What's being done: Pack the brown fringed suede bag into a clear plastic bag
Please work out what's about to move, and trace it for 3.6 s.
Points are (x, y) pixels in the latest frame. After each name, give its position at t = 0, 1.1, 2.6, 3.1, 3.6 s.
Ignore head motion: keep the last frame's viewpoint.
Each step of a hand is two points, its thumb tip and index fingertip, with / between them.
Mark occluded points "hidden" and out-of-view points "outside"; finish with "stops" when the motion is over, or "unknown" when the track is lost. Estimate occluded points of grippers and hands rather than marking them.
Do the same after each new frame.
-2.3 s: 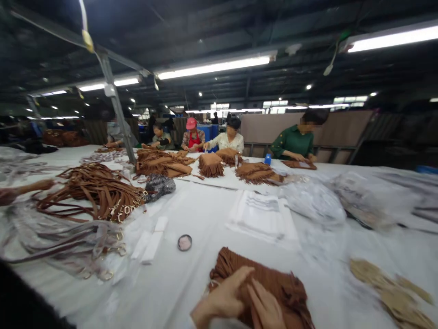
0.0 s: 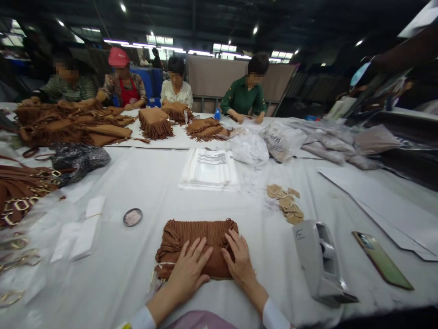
small translucent packet: hidden (265, 209) (185, 253) stops
plastic-wrapped brown strap: (153, 285) hidden (140, 311) (158, 310) (176, 309)
left hand: (205, 274)/(212, 248) (194, 262)/(192, 235) (150, 327)/(158, 322) (192, 248)/(194, 247) (189, 298)/(189, 290)
right hand: (224, 248)/(224, 233) (266, 210)/(268, 214) (193, 269)/(185, 255) unknown

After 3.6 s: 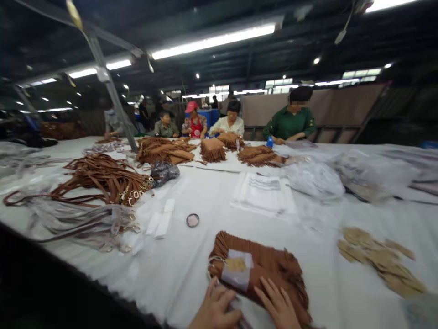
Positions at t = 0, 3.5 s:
clear plastic bag with printed text: (264, 195) (273, 189)
left hand: (239, 320)/(239, 312) (259, 196)/(258, 200)
right hand: (259, 322)/(256, 289) (295, 228)/(293, 226)

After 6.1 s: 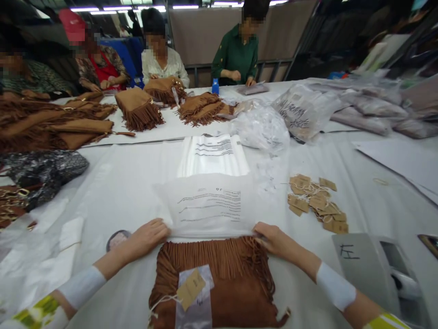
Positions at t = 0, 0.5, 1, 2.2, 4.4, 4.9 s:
brown fringed suede bag: (214, 285) (214, 285) (214, 285) (213, 316) (199, 250) (199, 250)
clear plastic bag with printed text: (205, 208) (210, 221) (210, 237) (208, 271) (203, 262) (201, 258)
small translucent packet: (194, 297) (194, 297) (194, 297) (194, 297) (194, 297) (181, 250)
left hand: (167, 235)/(167, 238) (164, 259)/(158, 261) (155, 269)/(153, 281) outside/(150, 318) (134, 295)/(129, 309) (135, 318)/outside
right hand: (257, 237)/(258, 240) (257, 253)/(263, 260) (259, 261)/(270, 269) outside/(274, 326) unknown

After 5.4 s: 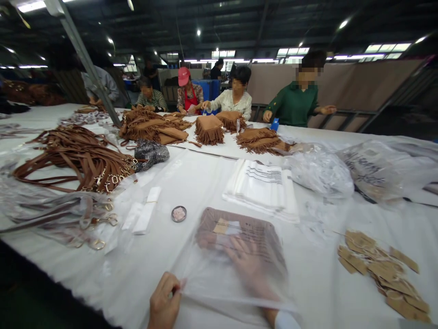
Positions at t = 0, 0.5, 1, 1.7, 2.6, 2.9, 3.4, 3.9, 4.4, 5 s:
brown fringed suede bag: (241, 242) (236, 242) (240, 243) (239, 247) (243, 261) (243, 261) (243, 261) (250, 265) (279, 269) (300, 290)
clear plastic bag with printed text: (236, 260) (232, 258) (232, 259) (231, 265) (229, 272) (228, 264) (227, 283) (248, 256) (267, 244) (290, 267)
small translucent packet: (229, 231) (226, 233) (229, 237) (234, 258) stops
left hand: (179, 278)/(176, 290) (173, 293)/(174, 297) (180, 287)/(180, 276) (288, 269)/(290, 256) (165, 251)/(184, 239) (173, 259)/(190, 257) (169, 301)/(186, 300) (190, 235)/(197, 232) (209, 153)/(210, 154) (255, 190)/(255, 191)
right hand: (238, 253)/(223, 245) (237, 254)/(223, 245) (229, 261)/(223, 246) (297, 320)/(294, 301) outside/(304, 320) (273, 323)/(259, 307) outside (353, 317)/(334, 290) (352, 222)/(340, 226) (386, 250)/(366, 244)

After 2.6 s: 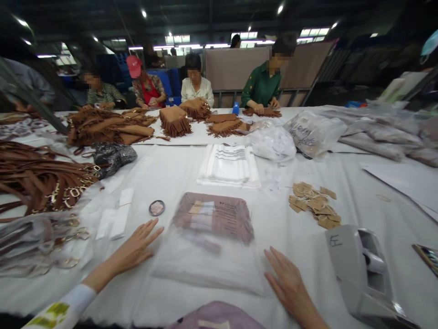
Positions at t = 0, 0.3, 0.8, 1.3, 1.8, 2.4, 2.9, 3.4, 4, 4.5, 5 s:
brown fringed suede bag: (214, 217) (214, 217) (214, 217) (213, 220) (235, 216) (252, 226) (239, 178) (216, 234) stops
clear plastic bag with printed text: (211, 239) (210, 234) (211, 249) (218, 218) (233, 205) (253, 217) (237, 181) (216, 246) (218, 248) (217, 259) (218, 242)
left hand: (150, 242)/(166, 226) (159, 247)/(175, 239) (162, 280)/(177, 274) (164, 216)/(171, 212) (165, 137)/(169, 140) (219, 165)/(221, 167) (183, 165)/(185, 167) (159, 273)/(164, 272) (172, 258)/(185, 249) (166, 284)/(178, 278) (175, 239)/(176, 250)
right hand: (271, 271)/(267, 252) (248, 263)/(236, 256) (268, 291)/(252, 284) (289, 232)/(278, 220) (281, 168)/(278, 174) (302, 181)/(295, 183) (299, 197)/(292, 193) (277, 312)/(265, 301) (270, 277)/(255, 268) (274, 299)/(260, 288) (265, 246)/(265, 256)

